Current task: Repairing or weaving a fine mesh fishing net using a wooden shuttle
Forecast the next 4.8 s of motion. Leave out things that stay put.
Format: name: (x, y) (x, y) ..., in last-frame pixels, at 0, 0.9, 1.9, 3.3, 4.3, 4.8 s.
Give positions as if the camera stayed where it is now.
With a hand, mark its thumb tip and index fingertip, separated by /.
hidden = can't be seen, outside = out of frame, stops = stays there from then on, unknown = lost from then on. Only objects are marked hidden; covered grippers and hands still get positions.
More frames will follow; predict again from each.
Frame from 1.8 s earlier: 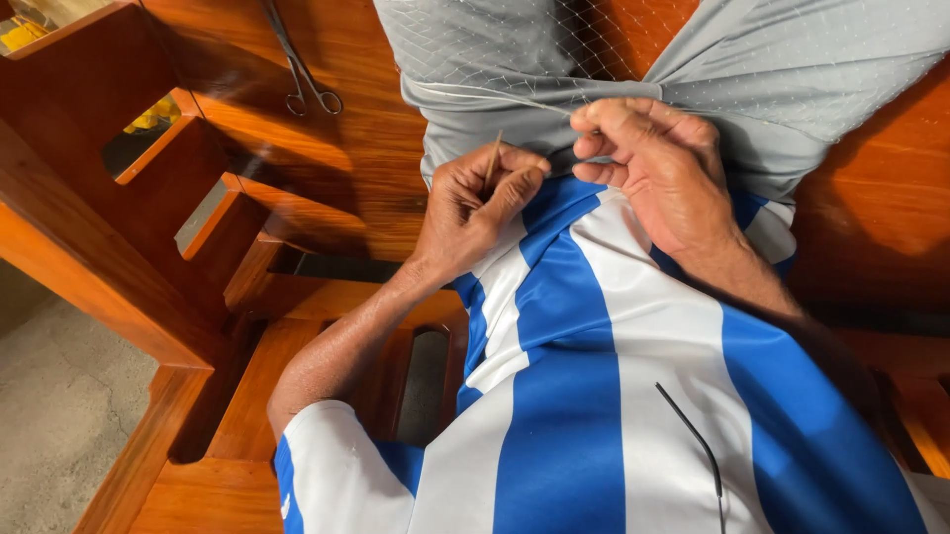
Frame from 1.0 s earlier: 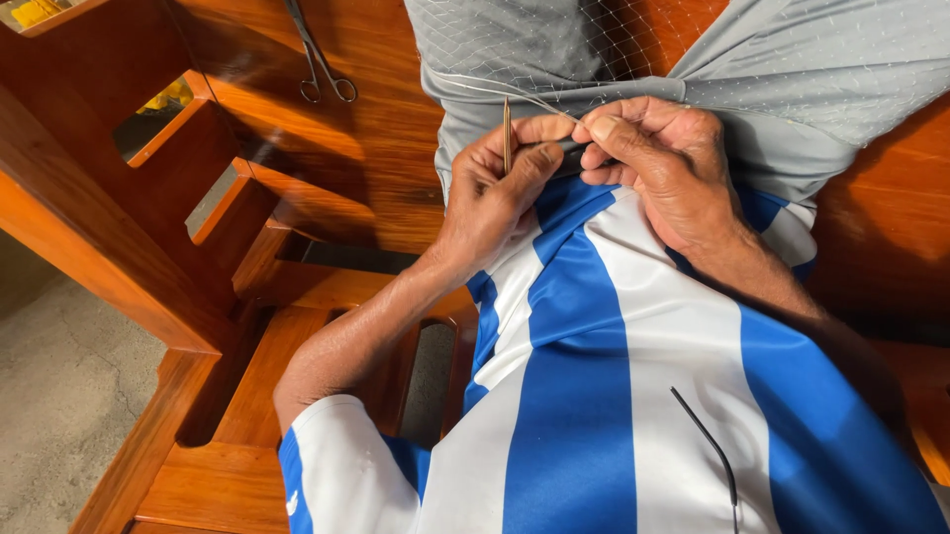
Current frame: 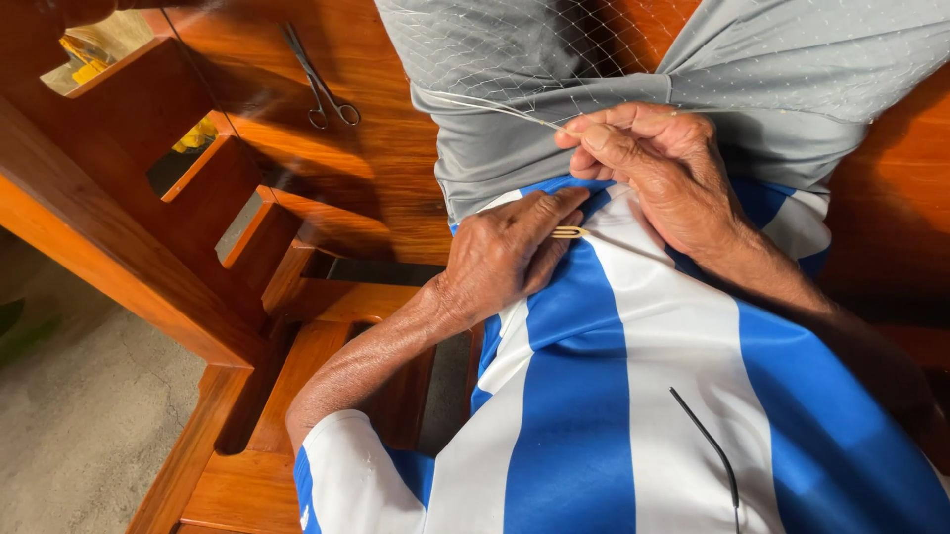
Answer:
wooden netting shuttle: (558, 233) (533, 207) (516, 190) (473, 159) (528, 215) (565, 256)
fine mesh fishing net with white edge cord: (620, 59) (613, 56) (627, 69) (603, 55) (612, 14) (615, 43)
left hand: (563, 231)/(582, 191) (557, 204)/(570, 183) (558, 194)/(566, 183) (537, 142)/(553, 125) (580, 198)/(595, 184) (595, 237)/(608, 231)
right hand: (587, 129)/(566, 132) (578, 145)/(569, 155) (580, 143)/(569, 156) (587, 118)/(557, 127) (594, 77)/(566, 95) (591, 126)/(557, 147)

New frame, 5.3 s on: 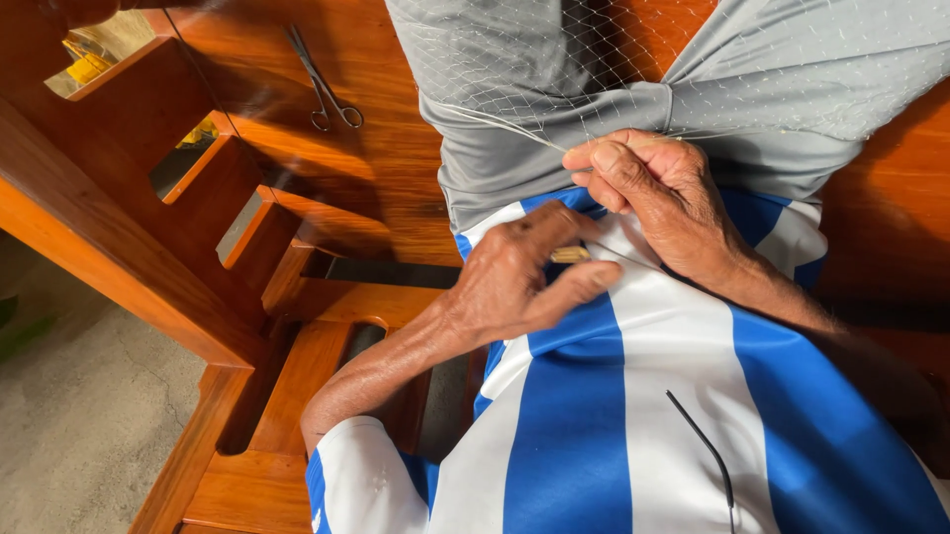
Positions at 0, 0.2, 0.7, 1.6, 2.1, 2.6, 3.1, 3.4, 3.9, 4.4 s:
wooden netting shuttle: (561, 255) (524, 186) (548, 174) (555, 167) (564, 166) (561, 161) (588, 150) (635, 122) (440, 101) (311, 75)
left hand: (600, 261)/(596, 239) (507, 191)/(559, 189) (540, 188)/(543, 201) (542, 175)/(544, 194) (543, 169)/(548, 187) (542, 172)/(549, 181) (571, 171)/(564, 155) (628, 151)/(622, 106) (342, 51)/(346, 52) (315, 90)/(324, 82)
right hand: (597, 151)/(563, 164) (599, 148)/(566, 166) (597, 150)/(567, 170) (597, 150)/(567, 181) (599, 152)/(570, 174) (602, 149)/(568, 175) (603, 147)/(581, 185) (617, 160)/(611, 177) (600, 154)/(570, 141) (595, 147)/(573, 138)

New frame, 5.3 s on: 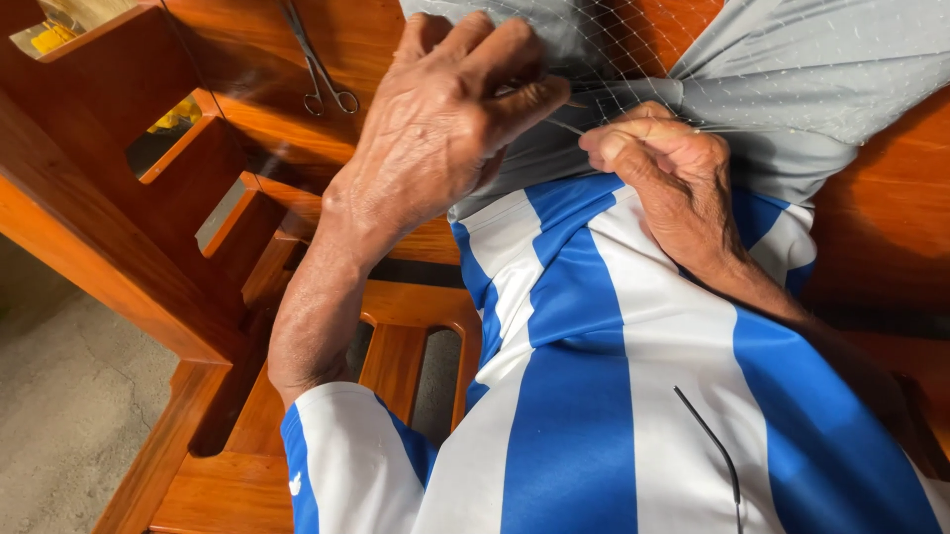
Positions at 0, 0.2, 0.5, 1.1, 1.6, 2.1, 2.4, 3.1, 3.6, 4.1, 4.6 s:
wooden netting shuttle: (567, 102) (590, 103) (584, 121) (570, 159) (560, 99) (549, 91) (574, 104) (661, 278) (584, 159) (614, 158) (506, 84)
left hand: (534, 94)/(559, 76) (568, 98)/(577, 75) (504, 211)/(526, 228) (531, 166)/(564, 164) (532, 95)/(569, 89) (525, 75)/(568, 88) (539, 90)/(588, 99) (665, 264)/(665, 273) (576, 158)/(585, 149) (582, 158)/(603, 141) (518, 114)/(527, 103)
right hand: (610, 140)/(584, 142) (610, 142)/(585, 145) (619, 127)/(590, 133) (618, 127)/(584, 143) (615, 135)/(580, 152) (614, 136)/(579, 149) (608, 137)/(578, 146) (629, 148)/(592, 138) (635, 118)/(585, 119) (632, 115)/(581, 115) (616, 122)/(583, 117)

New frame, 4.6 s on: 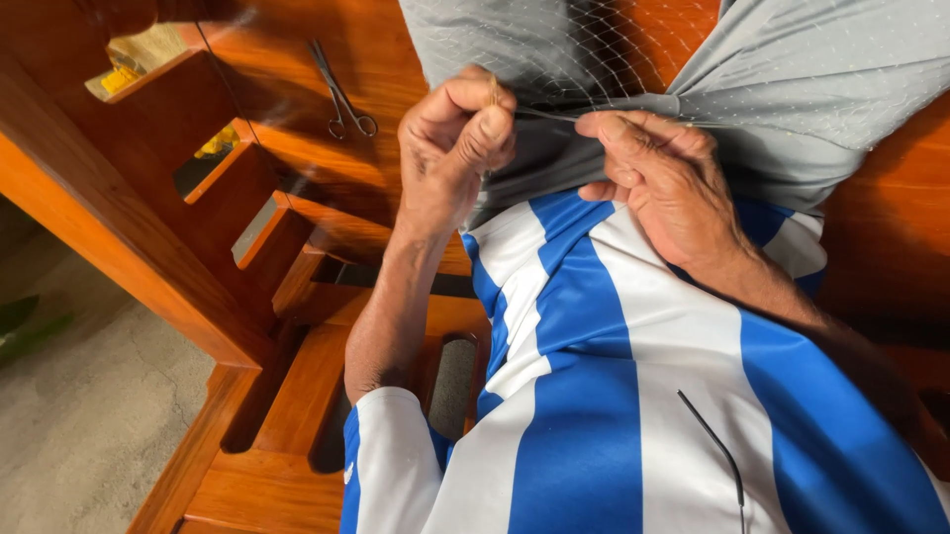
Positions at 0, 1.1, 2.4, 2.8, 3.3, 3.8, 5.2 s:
wooden netting shuttle: (494, 92) (477, 157) hidden (550, 259) (489, 163) (503, 92) hidden
fine mesh fishing net with white edge cord: (635, 59) (621, 62) (614, 63) (618, 63) (617, 62) (615, 67) (659, 43)
left hand: (506, 119)/(516, 109) (512, 171)/(510, 165) (516, 251)/(532, 247) (557, 258)/(570, 249) (506, 189)/(535, 121) (532, 103)/(550, 95) (619, 149)/(634, 120)
right hand: (608, 126)/(579, 122) (592, 123)/(581, 140) (587, 123)/(580, 139) (597, 165)/(591, 147) (583, 162)/(576, 173) (602, 152)/(583, 187) (607, 126)/(587, 127)

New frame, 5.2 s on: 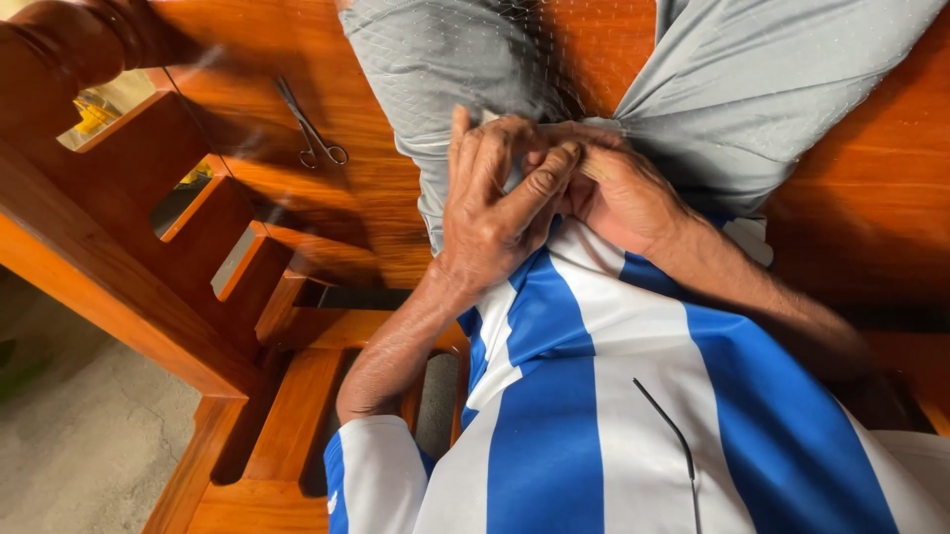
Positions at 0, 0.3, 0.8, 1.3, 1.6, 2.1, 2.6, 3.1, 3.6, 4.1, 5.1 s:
wooden netting shuttle: hidden (606, 245) (504, 260) (412, 223) (368, 163) (373, 169) (420, 168) (432, 149) (450, 146) (474, 152) (795, 327)
fine mesh fishing net with white edge cord: (594, 71) (581, 68) (566, 83) (559, 86) (559, 80) (559, 86) (553, 82) (560, 82) (562, 84) (561, 84) (553, 85)
left hand: (560, 172)/(570, 146) (608, 262)/(632, 269) (502, 229)/(516, 222) (458, 227)/(476, 219) (413, 167)/(436, 174) (415, 157)/(437, 161) (430, 170)/(446, 126) (441, 145)/(454, 142) (446, 137)/(453, 141) (462, 145)/(475, 150) (718, 317)/(774, 308)
right hand: (555, 147)/(536, 150) (569, 135)/(562, 131) (557, 156)/(551, 160) (551, 155)/(550, 162) (547, 145)/(536, 134) (529, 169)/(525, 180) (541, 140)/(540, 159) (543, 148)/(539, 164) (543, 151)/(538, 165) (544, 146)/(541, 164) (552, 157)/(539, 131)

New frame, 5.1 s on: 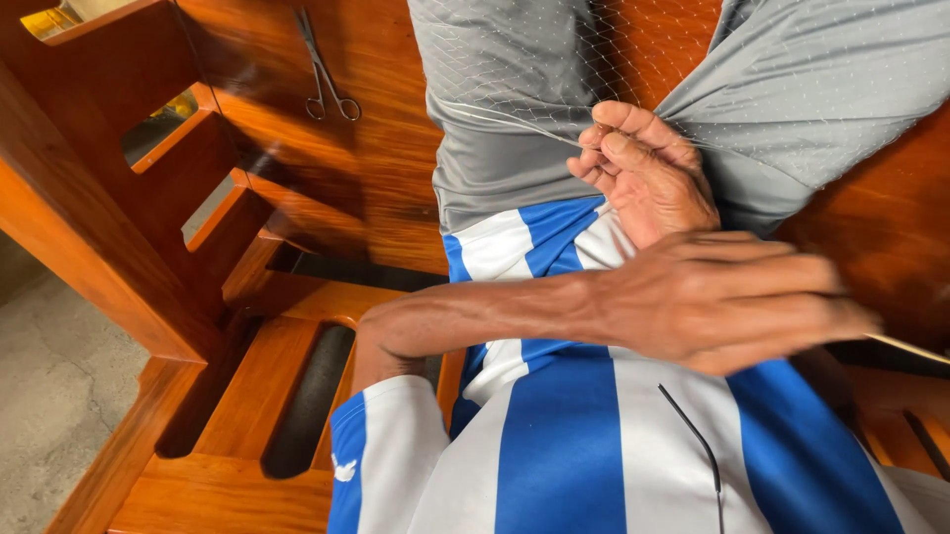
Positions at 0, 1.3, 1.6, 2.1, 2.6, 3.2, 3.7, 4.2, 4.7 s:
wooden netting shuttle: (898, 344) hidden (530, 119) (545, 116) (620, 137) hidden hidden hidden hidden
right hand: (609, 143)/(599, 114) (595, 135)/(595, 111) (602, 132)/(595, 96) (605, 133)/(596, 99) (600, 138)/(597, 99) (592, 134)/(590, 115) (599, 144)/(590, 120) (590, 154)/(591, 126) (588, 168)/(587, 129)

